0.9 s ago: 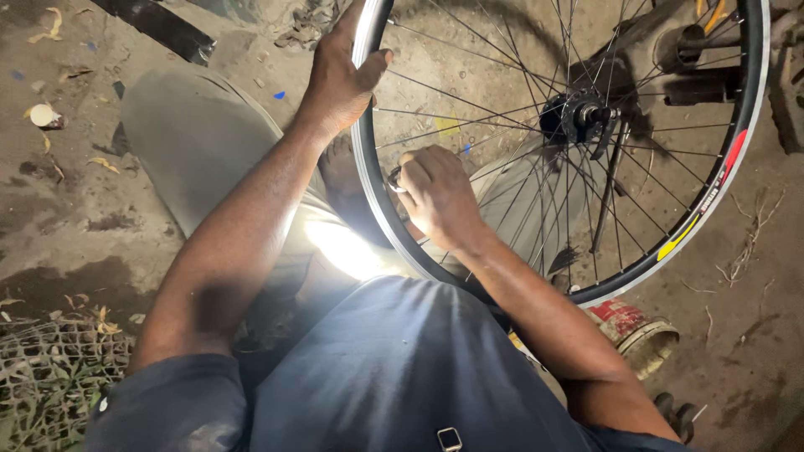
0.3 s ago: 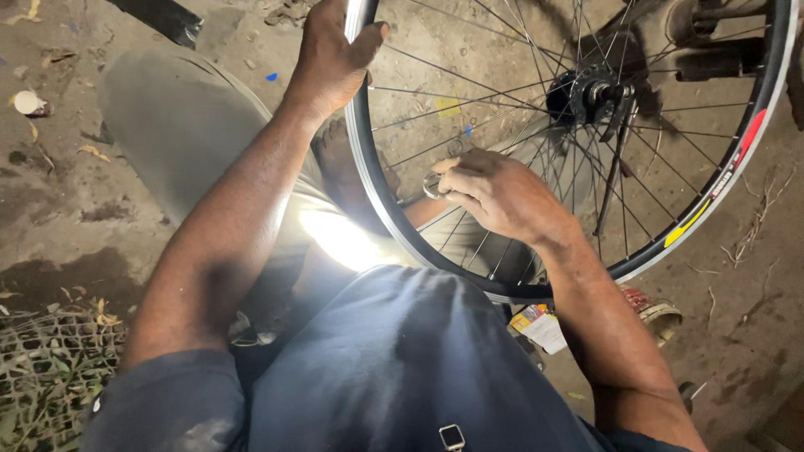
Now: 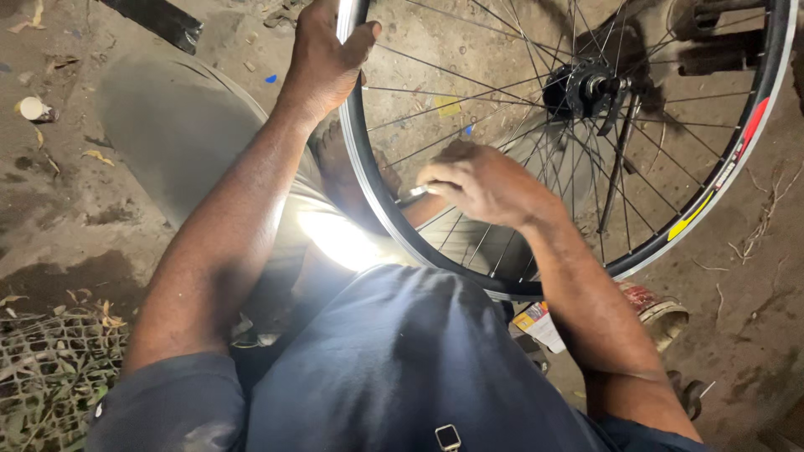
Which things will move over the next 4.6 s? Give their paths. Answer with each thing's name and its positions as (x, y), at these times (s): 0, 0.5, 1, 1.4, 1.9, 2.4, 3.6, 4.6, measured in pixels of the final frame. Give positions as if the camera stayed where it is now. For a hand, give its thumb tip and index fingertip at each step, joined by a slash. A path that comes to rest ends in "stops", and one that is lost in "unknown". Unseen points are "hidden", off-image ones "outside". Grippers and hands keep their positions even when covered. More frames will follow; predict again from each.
black and silver bicycle wheel: (570, 90) (568, 92) (568, 90) (568, 96) (567, 95) (567, 100) (576, 101) (572, 111)
small round metal spoke wrench: (421, 190) (408, 200) (411, 194) (411, 195) (406, 196) (410, 204) (432, 149) (428, 179)
left hand: (374, 31)/(368, 9) (376, 36)/outside (377, 30)/outside (378, 34)/(369, 3) (376, 35)/(367, 1) (377, 40)/(367, 3) (386, 69)/outside (388, 66)/outside
right hand: (429, 192)/(424, 191) (414, 215)/(416, 209) (409, 214)/(410, 184) (426, 203)/(420, 190) (410, 197)/(401, 189) (413, 219)/(404, 187) (422, 169)/(429, 158) (433, 189)/(433, 174)

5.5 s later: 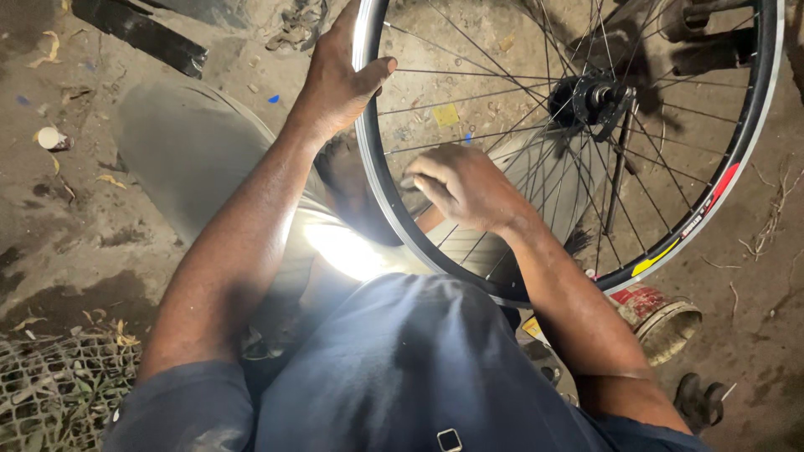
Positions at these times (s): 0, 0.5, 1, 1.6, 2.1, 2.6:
black and silver bicycle wheel: (573, 100) (571, 96) (568, 87) (566, 103) (575, 107) (580, 118)
left hand: (392, 67)/outside (385, 70)/(370, 18) (382, 50)/(361, 23) (390, 23)/(375, 20) (382, 40)/(371, 12) (388, 78)/(367, 33)
right hand: (414, 185)/(410, 176) (419, 192)/(414, 183) (405, 184)/(402, 178) (410, 201)/(402, 183) (410, 216)/(399, 187) (394, 217)/(400, 202)

